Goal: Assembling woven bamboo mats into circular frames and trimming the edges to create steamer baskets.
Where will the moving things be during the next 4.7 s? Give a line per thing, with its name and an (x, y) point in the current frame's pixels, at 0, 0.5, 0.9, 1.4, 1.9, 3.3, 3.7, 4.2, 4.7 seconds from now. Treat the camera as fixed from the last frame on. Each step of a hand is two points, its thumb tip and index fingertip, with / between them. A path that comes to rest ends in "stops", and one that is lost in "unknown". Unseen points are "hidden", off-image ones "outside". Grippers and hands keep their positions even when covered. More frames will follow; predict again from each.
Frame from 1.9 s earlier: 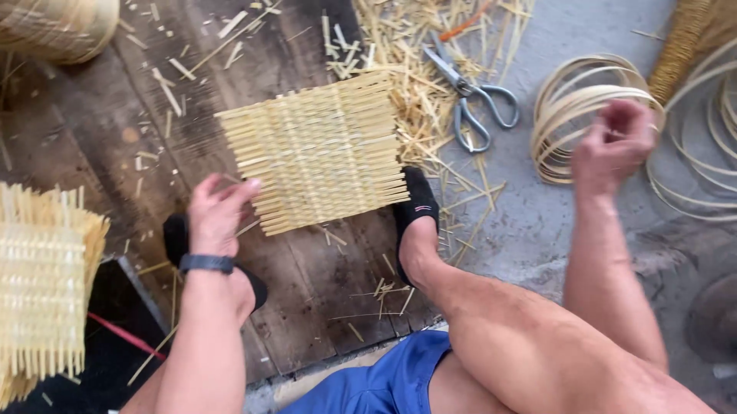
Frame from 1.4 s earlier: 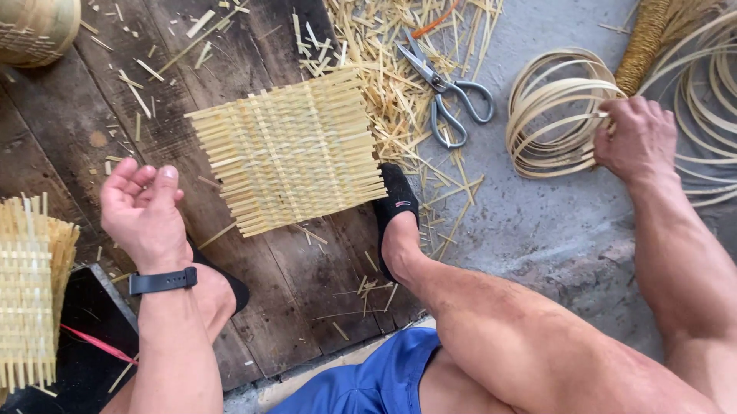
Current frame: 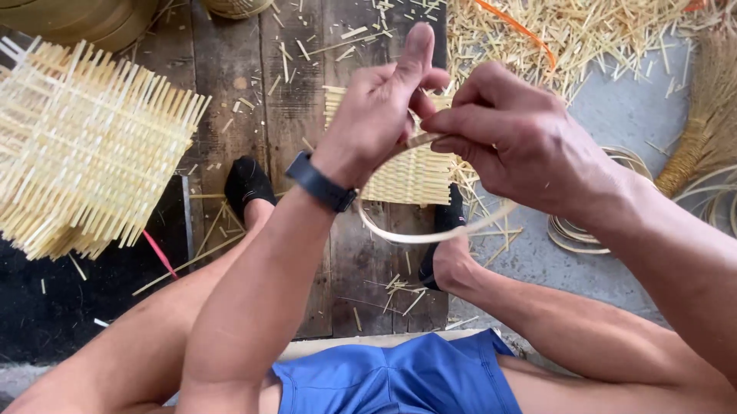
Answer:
woven bamboo mat: (397, 159) (397, 159) (397, 159) (397, 159) (397, 159) (397, 159) (397, 159) (391, 131) (389, 115)
thin bamboo hoop: (435, 189) (474, 196) (421, 128) (410, 137) (386, 129) (375, 161) (369, 158) (381, 150) (381, 141)
left hand: (419, 45)/(440, 75) (375, 62)/(388, 146) (338, 61)/(390, 99) (340, 73)/(341, 105) (315, 98)/(332, 107) (329, 153)/(322, 152) (324, 150)/(318, 149) (385, 99)/(385, 93) (380, 90)/(379, 95)
right hand: (439, 146)/(431, 123) (411, 133)/(403, 125) (470, 66)/(458, 73) (480, 78)/(461, 107) (447, 114)/(440, 117) (419, 157)/(425, 150) (417, 159)/(423, 151) (370, 192)/(369, 209) (400, 125)/(406, 125)

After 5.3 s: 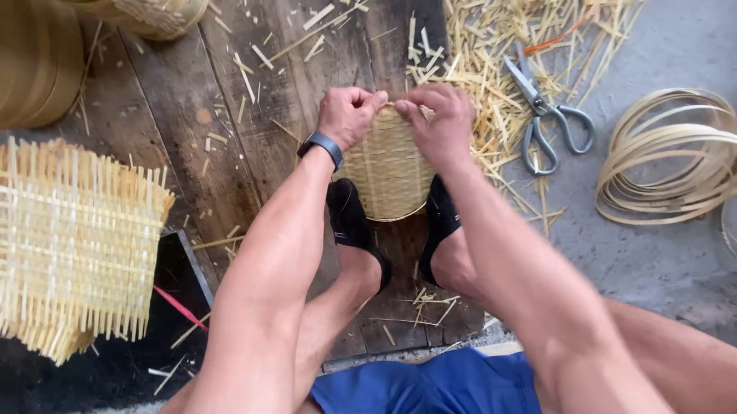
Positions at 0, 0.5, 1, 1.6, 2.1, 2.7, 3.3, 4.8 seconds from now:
woven bamboo mat: (388, 161) (387, 163) (365, 171) (384, 185) (429, 180) (435, 158) (445, 173) hidden
thin bamboo hoop: (388, 161) (384, 162) (375, 171) (384, 152) (396, 160) (393, 162) (406, 170) (413, 176)
round wooden press with knob: hidden hidden hidden hidden (395, 157) (393, 162) (408, 170) (414, 176)
metal scissors: (545, 113) (545, 113) (545, 113) (545, 113) (545, 113) (524, 193) (490, 165) (477, 149)
left hand: (383, 96)/(376, 106) (381, 93)/(373, 101) (324, 139)/(324, 146) (349, 144)/(332, 130) (398, 206)/(405, 202) (417, 176)/(395, 127) (436, 187)/(393, 142) (420, 210)/(422, 145)
right hand: (397, 107)/(400, 110) (406, 88)/(415, 108) (321, 125)/(344, 123) (500, 85)/(512, 53) (534, 167)/(550, 148) (501, 206)/(524, 198) (498, 176)/(517, 169) (495, 164)/(515, 153)

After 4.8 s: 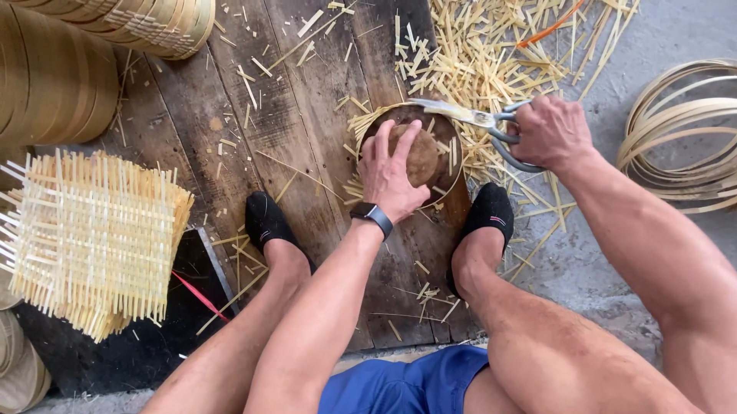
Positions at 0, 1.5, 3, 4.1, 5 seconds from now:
thin bamboo hoop: (410, 155) (398, 155) (401, 160) (427, 162) (419, 171)
round wooden press with knob: (411, 155) (400, 155) (403, 162) (428, 168) (420, 171)
metal scissors: (489, 122) (494, 130) (469, 125) (537, 85) (537, 85)
left hand: (421, 189)/(416, 123) (438, 181)/(377, 128) (411, 203)/(423, 140) (436, 110)/(430, 107) (372, 160)/(369, 158)
right hand: (511, 137)/(536, 124) (504, 149)/(540, 119) (479, 147)/(511, 118) (470, 139)/(473, 136) (468, 174)/(468, 177)

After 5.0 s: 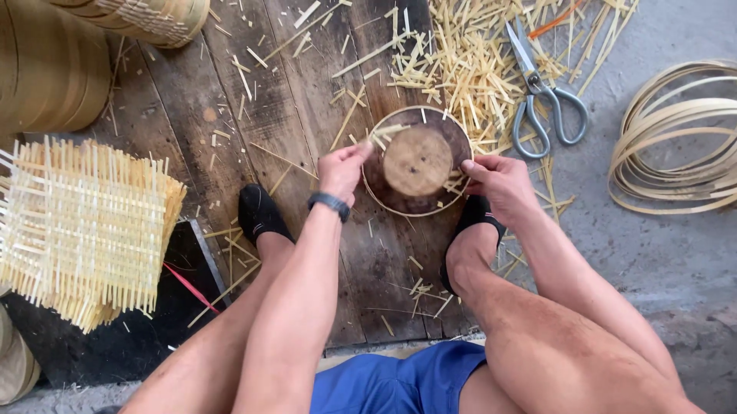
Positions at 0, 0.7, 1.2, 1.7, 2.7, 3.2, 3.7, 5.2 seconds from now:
woven bamboo mat: hidden hidden hidden (368, 137) (346, 46) hidden hidden hidden
thin bamboo hoop: (416, 161) (403, 149) (430, 123) (368, 137) (346, 46) hidden hidden hidden
round wooden press with knob: (417, 161) (408, 151) (440, 129) (509, 124) (553, 127) (559, 130) (558, 131) hidden
woven bamboo mat: (78, 228) (78, 228) (78, 228) (78, 228) (78, 228) (78, 228) (78, 228) (373, 149)
left hand: (369, 149)/(366, 147) (375, 177)/(374, 167) (405, 113)/(406, 99) (303, 110)/(330, 120) (308, 117)/(317, 111) unknown
right hand: (465, 166)/(466, 169) (454, 164)/(455, 168) (415, 165)/(467, 117) (511, 147)/(528, 95) (529, 147)/(582, 105) (532, 149)/(587, 109) (540, 145)/(603, 102) (459, 125)/(454, 125)

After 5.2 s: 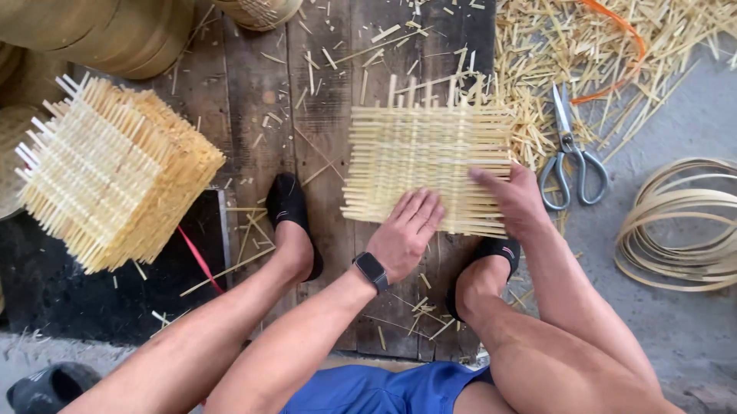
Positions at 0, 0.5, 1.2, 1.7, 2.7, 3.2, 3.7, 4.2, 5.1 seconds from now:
thin bamboo hoop: hidden hidden (711, 252) (637, 152) (506, 289) (470, 210) (458, 180) (438, 158) (433, 168)
left hand: (419, 222)/(441, 201) (364, 170)/(358, 162) (320, 154)/(296, 137) (461, 152)/(457, 130) (429, 126)/(473, 160) (387, 106)/(431, 154) (395, 106)/(386, 135) (383, 144)/(381, 142) (383, 174)/(378, 166)
right hand: (484, 165)/(477, 165) (461, 177)/(468, 165) outside outside (450, 233)/(433, 214) (481, 156)/(486, 141) (543, 115)/(521, 155) (494, 153)/(501, 144) (484, 153)/(492, 149)

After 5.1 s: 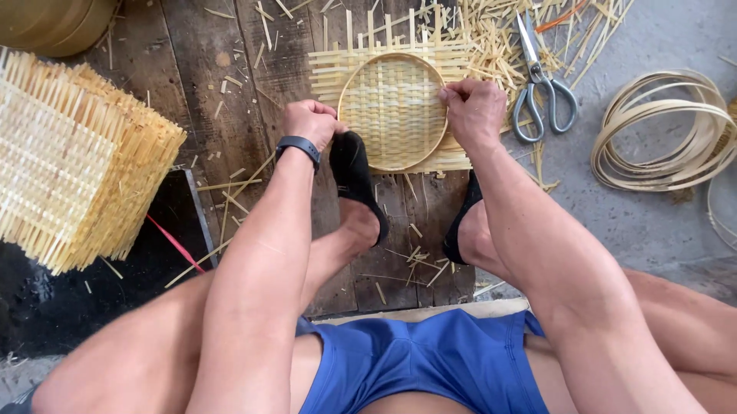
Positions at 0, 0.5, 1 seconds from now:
woven bamboo mat: (394, 103) (394, 103) (409, 86)
thin bamboo hoop: (393, 113) (394, 115) (407, 104)
left hand: (342, 126)/(335, 118) (341, 100)/(339, 100) (383, 65)/(374, 47)
right hand: (443, 89)/(450, 85) (442, 94)/(450, 90) (422, 118)/(430, 137)

